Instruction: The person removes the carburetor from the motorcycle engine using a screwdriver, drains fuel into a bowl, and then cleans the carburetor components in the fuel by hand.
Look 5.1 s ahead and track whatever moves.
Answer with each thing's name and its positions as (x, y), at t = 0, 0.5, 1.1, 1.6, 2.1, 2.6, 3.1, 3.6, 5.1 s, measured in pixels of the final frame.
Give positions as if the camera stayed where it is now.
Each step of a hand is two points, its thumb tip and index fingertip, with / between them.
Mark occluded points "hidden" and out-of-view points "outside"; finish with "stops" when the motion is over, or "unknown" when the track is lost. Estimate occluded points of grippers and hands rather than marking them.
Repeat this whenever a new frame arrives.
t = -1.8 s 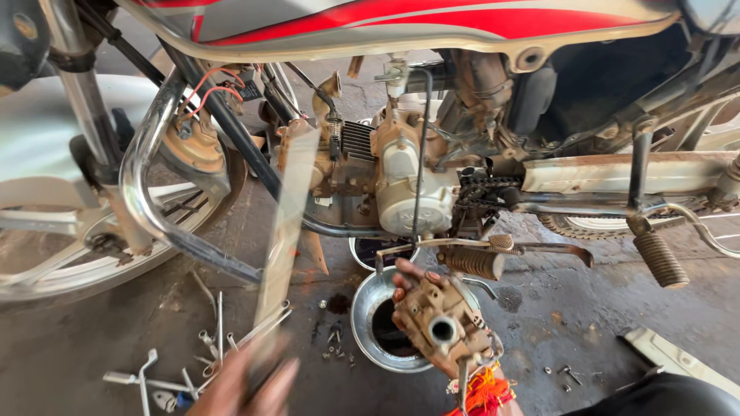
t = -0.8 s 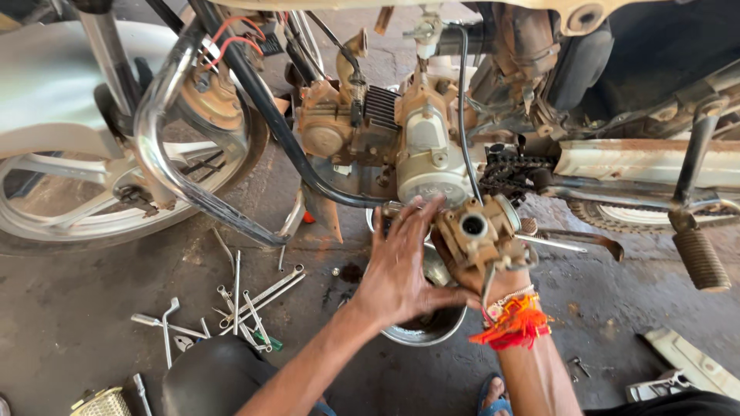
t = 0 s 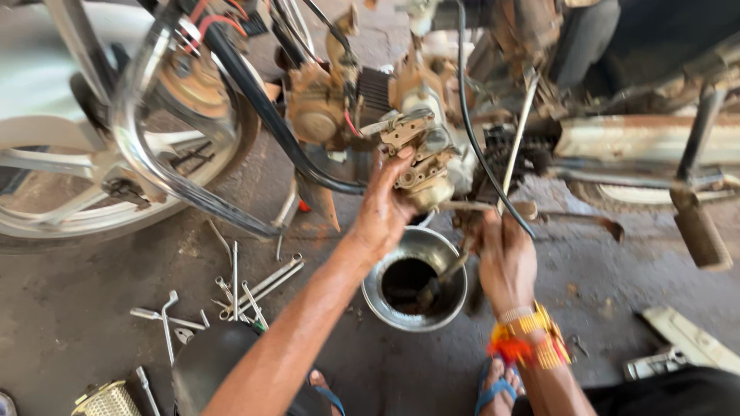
dirty metal carburetor body: (416, 156) (398, 166) (399, 169) (401, 169) (402, 170) (400, 168) (405, 167) (416, 169) (422, 182)
long screwdriver with dark handle: (509, 179) (482, 332) (473, 315) (473, 316) (470, 316) (463, 319) (467, 318) (469, 317) (443, 325)
small metal carburetor float bowl: (431, 192) (414, 207) (413, 208) (416, 209) (416, 209) (414, 207) (418, 206) (425, 210) (426, 222)
left hand: (404, 165)/(407, 141) (416, 185)/(415, 167) (415, 177)/(421, 179) (418, 178)/(422, 179) (422, 185)/(424, 181) (418, 181)/(419, 176) (424, 182)/(416, 168) (435, 190)/(418, 166) (443, 202)/(422, 170)
right hand: (488, 212)/(475, 237) (477, 368)/(465, 353) (493, 371)/(492, 352) (496, 371)/(491, 357) (501, 370)/(490, 371) (503, 375)/(485, 374) (482, 367)/(487, 363) (474, 372)/(482, 370) (438, 340)/(436, 344)

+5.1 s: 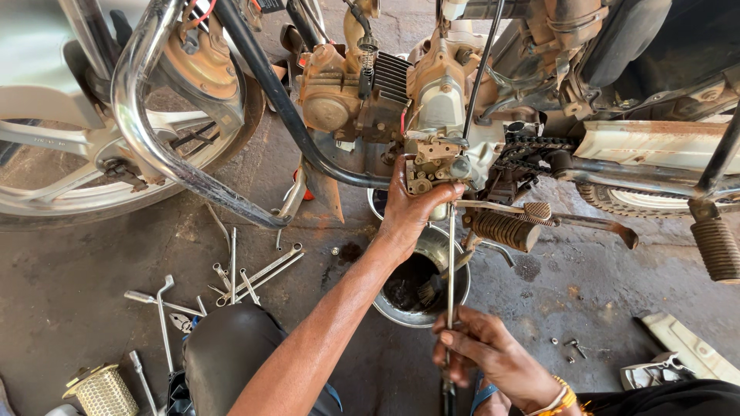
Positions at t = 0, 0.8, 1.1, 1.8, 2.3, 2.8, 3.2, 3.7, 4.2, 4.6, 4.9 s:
dirty metal carburetor body: (436, 168) (436, 169) (427, 165) (436, 170) (435, 164) (453, 188) (447, 162) (416, 158) (422, 159) (416, 152) (414, 148)
long screwdriver with dark handle: (450, 318) (450, 318) (468, 313) (497, 212) (540, 203) (514, 122) (527, 104) (544, 213) (528, 349) (481, 297) (466, 293)
small metal carburetor float bowl: (438, 210) (438, 213) (433, 206) (432, 206) (432, 206) (432, 204) (431, 203) (430, 201) (439, 202) (427, 185) (423, 183)
left hand: (458, 191)/(437, 155) (457, 195)/(434, 156) (451, 187)/(429, 153) (457, 192)/(433, 159) (452, 190)/(431, 147) (455, 227)/(449, 155) (482, 210)/(426, 139) (448, 188)/(430, 160) (443, 171)/(451, 168) (417, 147)/(441, 156) (406, 141)/(441, 152)
right hand: (444, 333)/(441, 336) (438, 337)/(444, 337) (451, 332)/(459, 336) (450, 210)/(455, 206) (493, 199)/(491, 200) (463, 147)/(461, 152) (475, 109)/(488, 127) (512, 216)/(495, 241) (475, 353)/(460, 357) (490, 373)/(488, 348) (478, 355)/(474, 341)

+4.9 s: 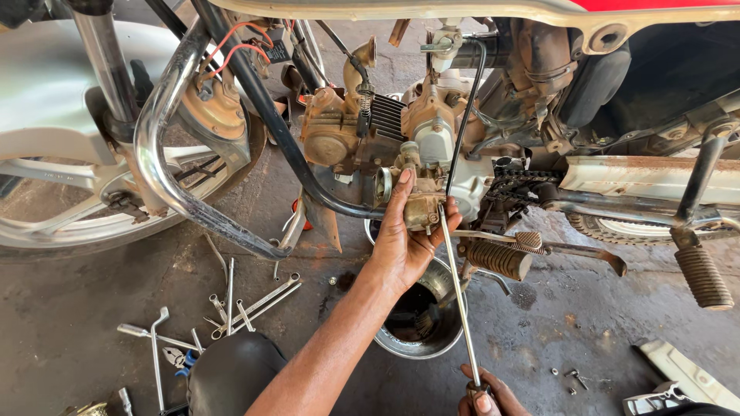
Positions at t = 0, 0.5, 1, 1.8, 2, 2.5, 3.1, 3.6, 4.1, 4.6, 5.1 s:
dirty metal carburetor body: (412, 183) (410, 182) (404, 178) (426, 192) (429, 194) stops
long screwdriver with dark handle: (465, 321) (460, 320) (466, 317) (465, 330) (466, 333) (454, 327) (448, 327) (447, 329) (453, 330) (457, 337) (499, 250)
small metal carburetor float bowl: (421, 214) (419, 211) (418, 210) (437, 227) (440, 230) (441, 235) stops
left hand: (405, 176)/(436, 186) (402, 176)/(436, 186) (405, 178)/(430, 183) (437, 201)/(443, 195) (441, 206)/(444, 199) (445, 213)/(446, 199) (444, 212)/(447, 199) (442, 211)/(445, 197) (442, 213)/(446, 202) stops
right hand: (479, 385)/(475, 371) (478, 382)/(467, 375) (475, 381)/(473, 376) (465, 364)/(460, 359) (464, 352)/(454, 346) (450, 348)/(441, 345) (446, 340)/(435, 346) (444, 341)/(434, 343) (444, 337)/(440, 339) (447, 346)/(455, 347) (461, 237)/(458, 238)

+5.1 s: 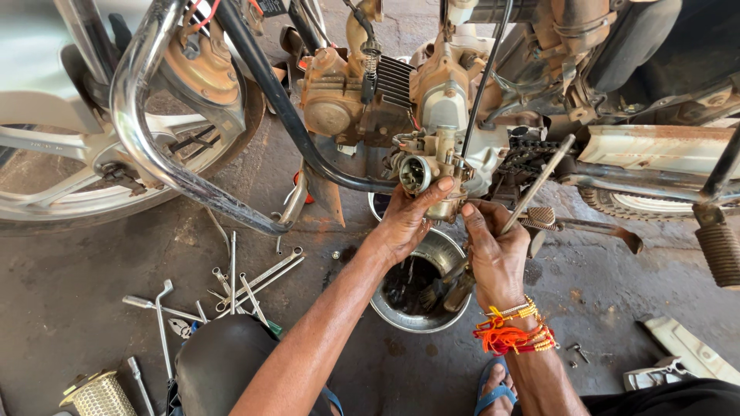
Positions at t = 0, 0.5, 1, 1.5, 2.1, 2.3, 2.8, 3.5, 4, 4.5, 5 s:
dirty metal carburetor body: (431, 169) (428, 173) (424, 178) (441, 178) (454, 189) (435, 191) (453, 199) (573, 181) (735, 330) (556, 350) (549, 353)
long screwdriver with dark handle: (509, 223) (510, 225) (495, 256) (372, 257) (269, 258) stops
small metal carburetor float bowl: (442, 208) (440, 212) (437, 214) (467, 219) hidden hidden hidden (448, 227) (433, 244) (420, 281) (414, 284)
left hand: (446, 187)/(448, 172) (445, 189)/(452, 171) (439, 194)/(444, 177) (469, 212)/(471, 190) (476, 231)/(478, 199) (468, 236)/(463, 201) (472, 243)/(444, 176) (479, 261)/(461, 204) (462, 271)/(445, 227) (443, 304)/(427, 269) (433, 308)/(419, 274)
right hand: (467, 208)/(464, 210) (463, 212)/(466, 210) (469, 240)/(461, 249) (389, 305)/(386, 330) (308, 348)/(311, 314) (361, 312)/(363, 296) (453, 236)/(502, 179) (607, 171)/(572, 171) (693, 311)/(656, 317) (603, 357)/(577, 369) (575, 345)/(549, 360)

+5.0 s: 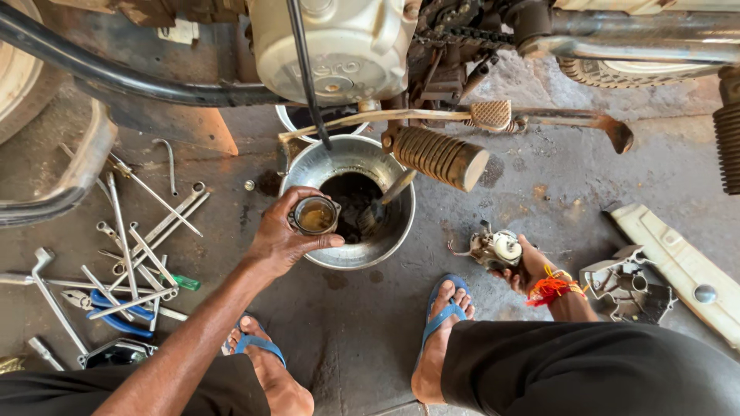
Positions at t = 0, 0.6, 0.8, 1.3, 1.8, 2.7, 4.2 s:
small metal carburetor float bowl: (314, 216) (324, 220) (338, 218) (332, 200) (335, 191) (341, 175) (327, 196)
left hand: (340, 244)/(323, 200) (346, 247)/(331, 201) (356, 247)/(343, 199) (339, 232)/(335, 185) (319, 171)/(333, 178) (352, 190)/(325, 155) (314, 177)/(331, 180)
right hand: (523, 236)/(496, 254) (523, 208)/(522, 225) (449, 220)/(461, 235) (346, 190)/(340, 187) (334, 204)/(319, 173) (372, 182)/(353, 166) (347, 180)/(341, 176)

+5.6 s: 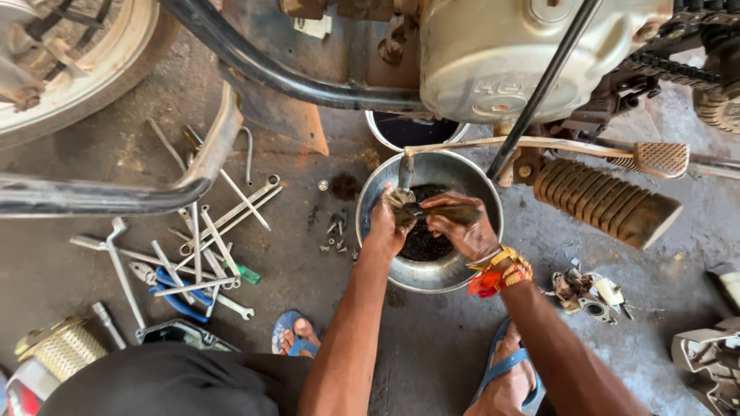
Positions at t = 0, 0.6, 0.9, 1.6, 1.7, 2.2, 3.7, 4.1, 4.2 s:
small cleaning brush: (437, 213) (444, 200) (445, 208) (454, 192) (447, 196) (446, 214) (422, 274) hidden hidden
left hand: (388, 185)/(401, 195) (389, 187)/(402, 193) (391, 184)/(399, 186) (400, 193)/(407, 193) (398, 195)/(403, 192) (392, 185)/(398, 188) (396, 191)/(399, 199) (407, 192)/(408, 193) (416, 203)/(410, 195)
right hand: (454, 201)/(443, 198) (462, 194)/(450, 191) (448, 210)/(445, 204) (438, 189)/(433, 185) (443, 194)/(441, 192) (440, 212)/(439, 208) (410, 285)/(409, 263) (424, 238)/(437, 215) (433, 232)/(441, 222)

